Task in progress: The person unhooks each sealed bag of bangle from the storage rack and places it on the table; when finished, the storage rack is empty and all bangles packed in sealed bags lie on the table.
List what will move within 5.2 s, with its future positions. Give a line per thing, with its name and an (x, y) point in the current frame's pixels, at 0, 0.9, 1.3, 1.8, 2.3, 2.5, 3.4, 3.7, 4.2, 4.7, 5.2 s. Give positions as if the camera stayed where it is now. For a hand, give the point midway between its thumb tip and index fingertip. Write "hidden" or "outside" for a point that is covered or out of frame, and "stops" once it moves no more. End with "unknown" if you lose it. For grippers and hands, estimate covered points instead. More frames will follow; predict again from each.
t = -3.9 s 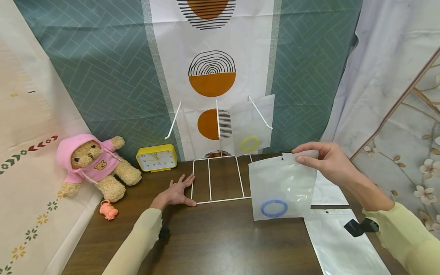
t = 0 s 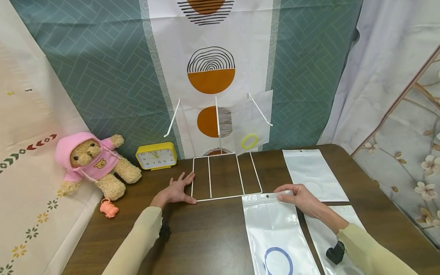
right hand: (274, 196) (271, 198) (270, 199) (269, 197) (277, 168) (281, 147) (282, 97) (278, 95) (271, 93) (268, 97) (262, 98)

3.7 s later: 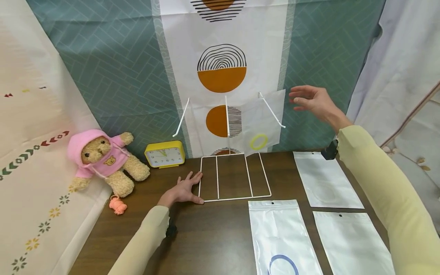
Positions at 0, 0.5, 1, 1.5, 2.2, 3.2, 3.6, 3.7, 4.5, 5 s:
sealed bag with yellow bangle: (261, 123) (262, 124) (263, 125) (263, 125) (263, 125) (266, 129) (269, 134) (270, 135) (275, 142) (279, 150)
right hand: (291, 95) (284, 93) (280, 96) (274, 98) (269, 99) (271, 102) (275, 107) (275, 108) (281, 114) (286, 121)

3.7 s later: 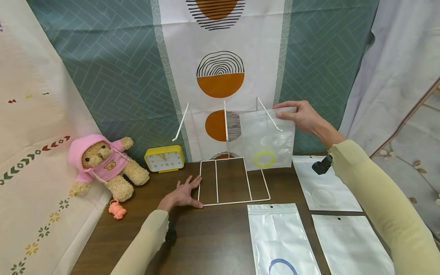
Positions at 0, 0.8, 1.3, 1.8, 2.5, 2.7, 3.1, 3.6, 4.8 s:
sealed bag with yellow bangle: (268, 139) (273, 146) (276, 154) (280, 159) (280, 168) (274, 176) (250, 194) (226, 203) (216, 244)
right hand: (273, 113) (279, 119) (283, 125) (288, 128) (291, 137) (285, 144) (260, 163) (235, 179) (218, 204)

